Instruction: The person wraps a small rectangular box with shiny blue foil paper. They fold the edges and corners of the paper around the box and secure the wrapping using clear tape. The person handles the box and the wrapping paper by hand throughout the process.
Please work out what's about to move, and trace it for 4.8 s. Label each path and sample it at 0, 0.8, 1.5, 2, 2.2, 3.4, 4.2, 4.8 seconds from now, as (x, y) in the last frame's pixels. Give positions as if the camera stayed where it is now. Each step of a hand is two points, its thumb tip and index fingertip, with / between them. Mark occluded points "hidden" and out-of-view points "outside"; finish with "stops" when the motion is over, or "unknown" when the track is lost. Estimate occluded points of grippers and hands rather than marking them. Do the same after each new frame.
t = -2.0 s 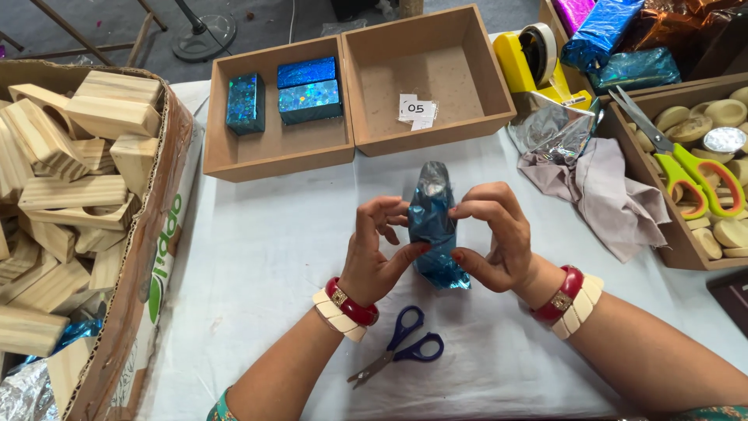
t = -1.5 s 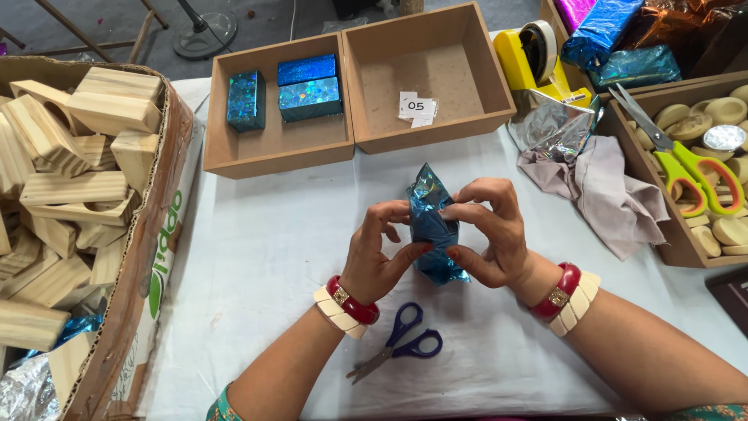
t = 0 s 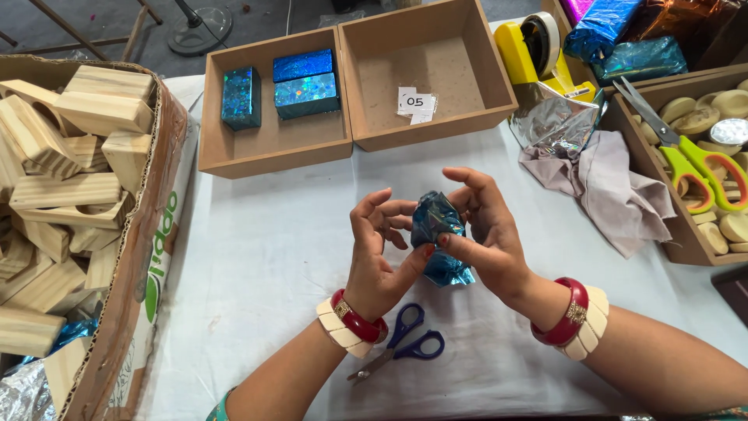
box partly wrapped in blue foil: (441, 240) (435, 242) (412, 249) (422, 251) (420, 250) (439, 245) (438, 245) (445, 251)
left hand: (430, 253)/(388, 193) (428, 248)/(388, 189) (410, 232)/(404, 224) (426, 246)/(414, 230) (418, 240)/(410, 232) (414, 249)/(404, 223) (422, 243)/(414, 217) (435, 257)/(414, 227)
right hand: (445, 240)/(447, 175) (443, 235)/(435, 205) (419, 264)/(412, 219) (428, 251)/(422, 233) (425, 252)/(418, 235) (438, 225)/(432, 221) (442, 220)/(434, 190) (445, 246)/(429, 223)

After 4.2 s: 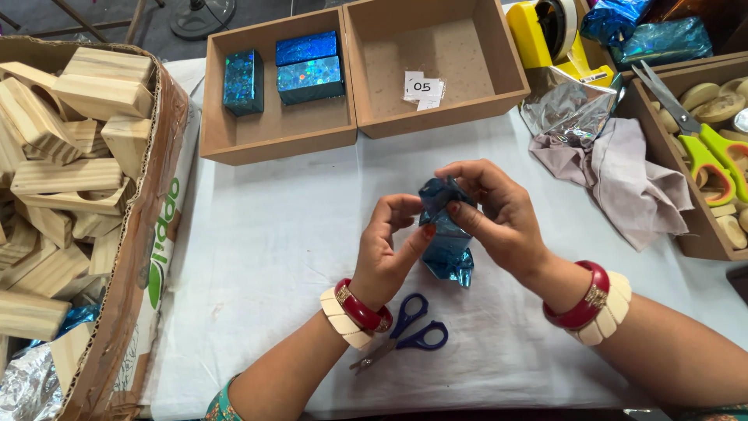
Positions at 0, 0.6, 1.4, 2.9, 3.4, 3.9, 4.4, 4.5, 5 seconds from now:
box partly wrapped in blue foil: (445, 234) (452, 240) (460, 242) (448, 231) (442, 238) (448, 243) (443, 242) (446, 240) (445, 233)
left hand: (429, 231)/(421, 204) (441, 246)/(421, 214) (451, 252)/(449, 242) (438, 238)/(414, 205) (423, 226)/(417, 221) (443, 235)/(435, 231) (438, 223)/(443, 200) (441, 222)/(443, 200) (454, 238)/(432, 194)
right hand: (451, 208)/(443, 176) (452, 235)/(437, 211) (488, 209)/(486, 206) (452, 214)/(456, 200) (452, 212)/(460, 191) (466, 203)/(476, 204) (468, 211)/(470, 210) (460, 232)/(468, 201) (466, 195)/(474, 188)

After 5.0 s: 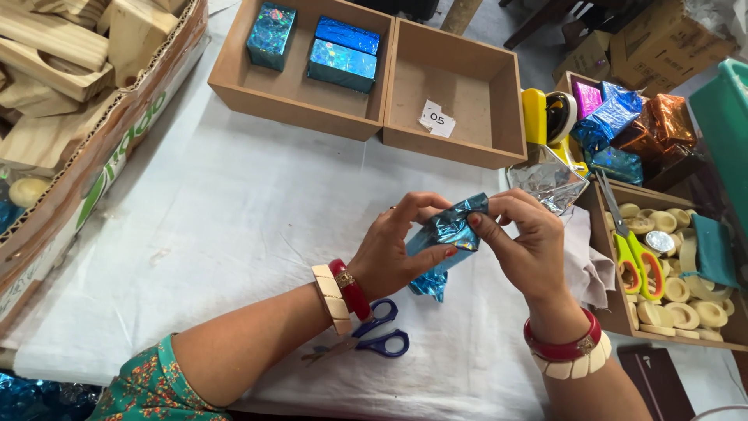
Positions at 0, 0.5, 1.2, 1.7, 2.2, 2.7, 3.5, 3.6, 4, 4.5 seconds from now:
left hand: (454, 250)/(445, 207) (450, 249)/(446, 231) (448, 239)/(445, 198) (438, 244)/(434, 232) (439, 245)/(437, 237) (437, 236)/(432, 215) (446, 247)/(449, 216) (450, 253)/(453, 219) (441, 244)/(451, 239) (440, 246)/(449, 241)
right hand: (470, 217)/(476, 214) (471, 215)/(475, 207) (466, 226)/(462, 215) (456, 251)/(452, 243) (461, 260)/(481, 247) (449, 241)/(468, 222) (441, 248)/(454, 228) (442, 246)/(455, 228) (443, 251)/(455, 231) (451, 250)/(464, 226)

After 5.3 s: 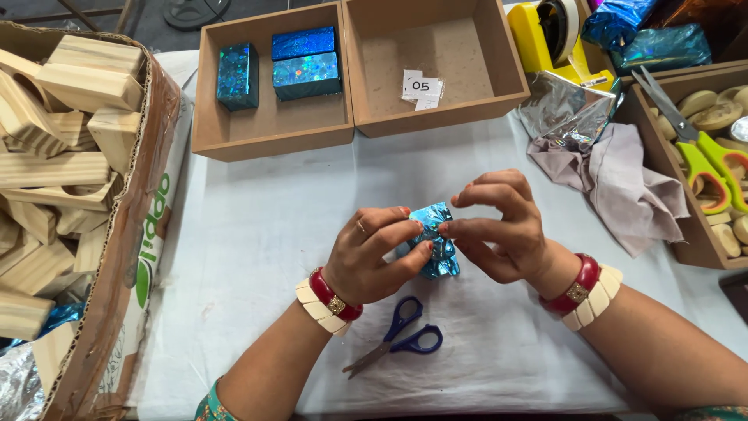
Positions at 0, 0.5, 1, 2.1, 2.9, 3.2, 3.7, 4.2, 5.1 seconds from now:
box partly wrapped in blue foil: (431, 240) (433, 237) (424, 234) (437, 191) (432, 205) (409, 226) (419, 214) (421, 225) (408, 226)
left hand: (429, 245)/(426, 249) (426, 241)/(429, 242) (427, 231)/(410, 195) (396, 217)/(391, 179) (367, 220)/(393, 178) (416, 257)/(413, 203) (418, 229)/(399, 189) (433, 243)/(404, 197) (404, 230)/(400, 198)
right hand: (452, 238)/(443, 227) (439, 240)/(429, 200) (435, 244)/(436, 166) (468, 199)/(464, 163) (450, 242)/(434, 176) (446, 256)/(416, 209) (432, 232)/(431, 190) (482, 226)/(475, 208) (440, 171)/(435, 161)

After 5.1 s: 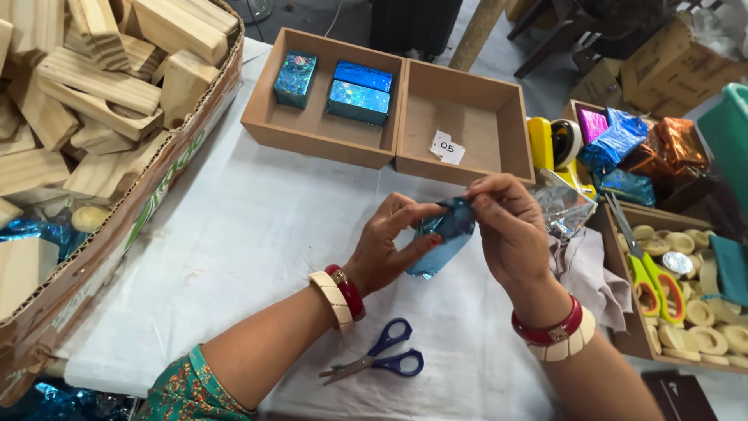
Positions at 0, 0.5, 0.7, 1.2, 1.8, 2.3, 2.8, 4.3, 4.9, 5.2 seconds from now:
box partly wrapped in blue foil: (442, 237) (444, 227) (446, 228) (459, 237) (461, 236) (449, 227) (463, 232) (464, 236) (459, 233) (454, 234)
left hand: (438, 240)/(441, 213) (437, 238)/(426, 191) (440, 243)/(431, 199) (450, 261)/(444, 234) (453, 260)/(465, 230) (445, 247)/(432, 213) (452, 257)/(450, 222) (456, 260)/(444, 208) (451, 258)/(434, 214) (442, 252)/(421, 219)
right hand: (484, 199)/(482, 190) (488, 197)/(481, 194) (493, 201)/(486, 188) (494, 211)/(488, 208) (480, 247)/(492, 241) (533, 233)/(518, 217) (493, 234)/(492, 225) (496, 248)/(498, 241) (463, 235)/(464, 207) (466, 238)/(467, 201)

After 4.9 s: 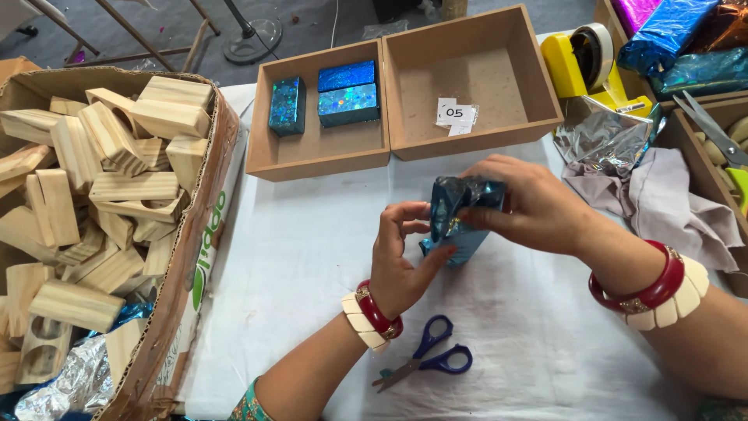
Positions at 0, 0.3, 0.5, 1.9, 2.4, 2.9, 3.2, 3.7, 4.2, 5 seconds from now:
box partly wrapped in blue foil: (459, 219) (457, 220) (459, 220) (444, 215) (448, 232) (458, 240) (452, 239) (452, 237) (458, 239) (449, 237)
left hand: (454, 250)/(425, 207) (453, 241)/(421, 212) (454, 242)/(419, 217) (442, 233)/(426, 211) (433, 244)/(432, 223) (450, 258)/(448, 239) (457, 256)/(444, 240) (454, 256)/(437, 233) (467, 269)/(444, 239) (438, 236)/(427, 209)
right hand: (465, 220)/(461, 187) (468, 223)/(456, 183) (466, 222)/(455, 179) (472, 208)/(459, 161) (476, 246)/(463, 236) (487, 258)/(472, 234) (473, 248)/(478, 232) (485, 235)/(482, 218) (482, 225)/(483, 179) (487, 225)/(480, 209)

